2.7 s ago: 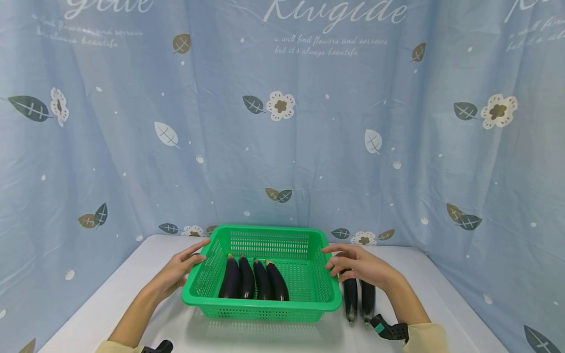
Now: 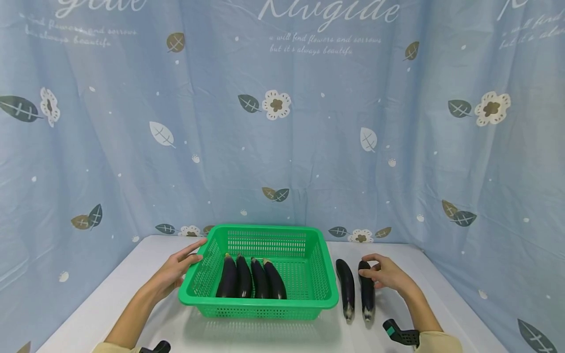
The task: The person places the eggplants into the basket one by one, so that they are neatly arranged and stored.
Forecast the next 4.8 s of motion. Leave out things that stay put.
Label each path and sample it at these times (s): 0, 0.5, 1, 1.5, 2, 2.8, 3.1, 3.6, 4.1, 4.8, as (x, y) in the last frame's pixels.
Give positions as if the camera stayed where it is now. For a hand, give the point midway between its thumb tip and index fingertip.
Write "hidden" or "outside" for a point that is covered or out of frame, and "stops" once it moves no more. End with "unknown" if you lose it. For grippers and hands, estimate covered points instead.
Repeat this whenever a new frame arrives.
dark purple eggplant: (366, 290) (364, 290) (364, 290) (364, 289) (365, 290) (367, 289) (367, 286) (367, 282) (364, 277) (355, 275)
right hand: (361, 268) (361, 275) (359, 275) (360, 276) (360, 276) (362, 273) (362, 271) (361, 268) (358, 264) (348, 260)

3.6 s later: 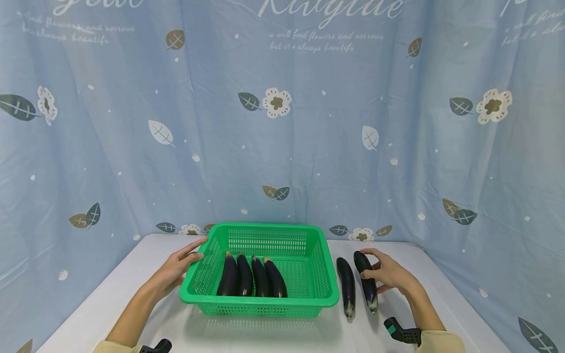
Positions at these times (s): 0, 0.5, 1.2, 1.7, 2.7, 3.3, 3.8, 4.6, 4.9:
dark purple eggplant: (367, 280) (364, 276) (356, 274) (348, 270) (337, 263) (327, 257) (316, 255) (301, 253) (293, 256)
right hand: (361, 266) (359, 262) (349, 259) (343, 255) (332, 245) (321, 239) (310, 238) (293, 239) (285, 242)

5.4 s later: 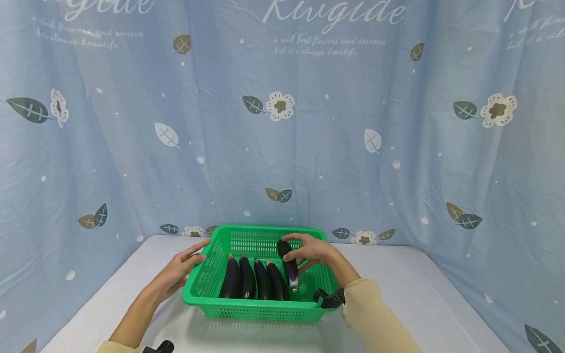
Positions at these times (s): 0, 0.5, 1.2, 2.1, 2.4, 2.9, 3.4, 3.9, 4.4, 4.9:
dark purple eggplant: (289, 264) (287, 269) (289, 276) (289, 278) stops
right hand: (280, 251) (279, 257) (279, 265) (278, 269) (277, 269) (279, 270) (280, 270) (281, 269) (280, 264) (290, 257)

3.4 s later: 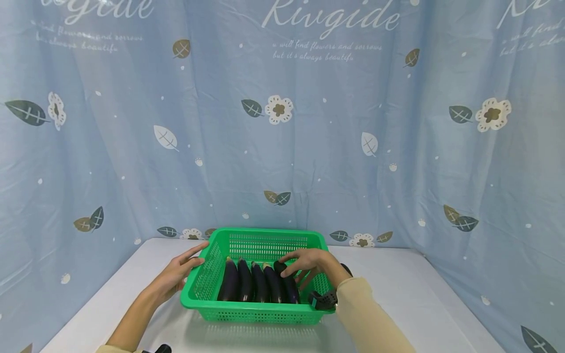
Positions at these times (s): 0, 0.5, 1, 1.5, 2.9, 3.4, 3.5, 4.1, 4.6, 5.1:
right hand: (278, 272) (279, 271) (278, 266) (288, 260) (326, 254) (334, 259) (335, 260) (339, 265) (343, 267) (347, 268)

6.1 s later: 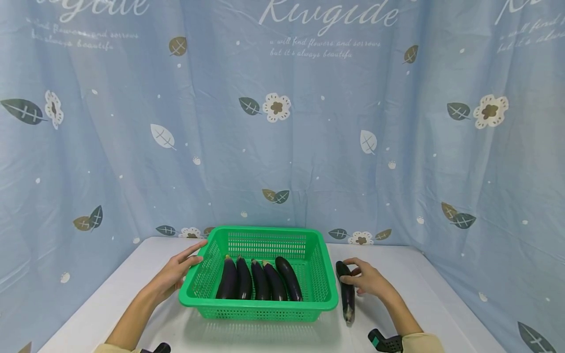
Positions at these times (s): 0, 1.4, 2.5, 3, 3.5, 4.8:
dark purple eggplant: (347, 291) (346, 291) (347, 292) (348, 291) (351, 286) (351, 276)
right hand: (342, 274) (340, 276) (341, 278) (343, 276) (345, 272) (344, 261)

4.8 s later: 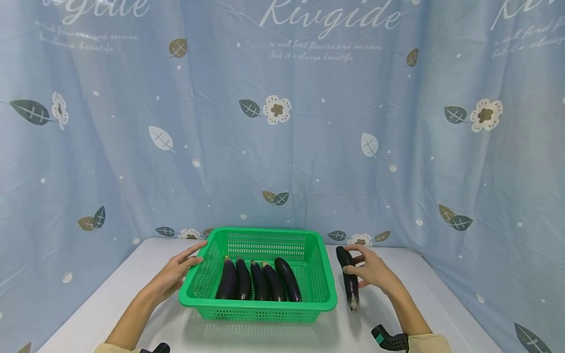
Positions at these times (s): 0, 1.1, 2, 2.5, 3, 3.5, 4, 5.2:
dark purple eggplant: (350, 277) (336, 264) (323, 260) (314, 259) (306, 263) (301, 268) (297, 273) (297, 276)
right hand: (343, 262) (330, 248) (316, 243) (307, 243) (298, 247) (290, 252) (286, 258) (287, 262)

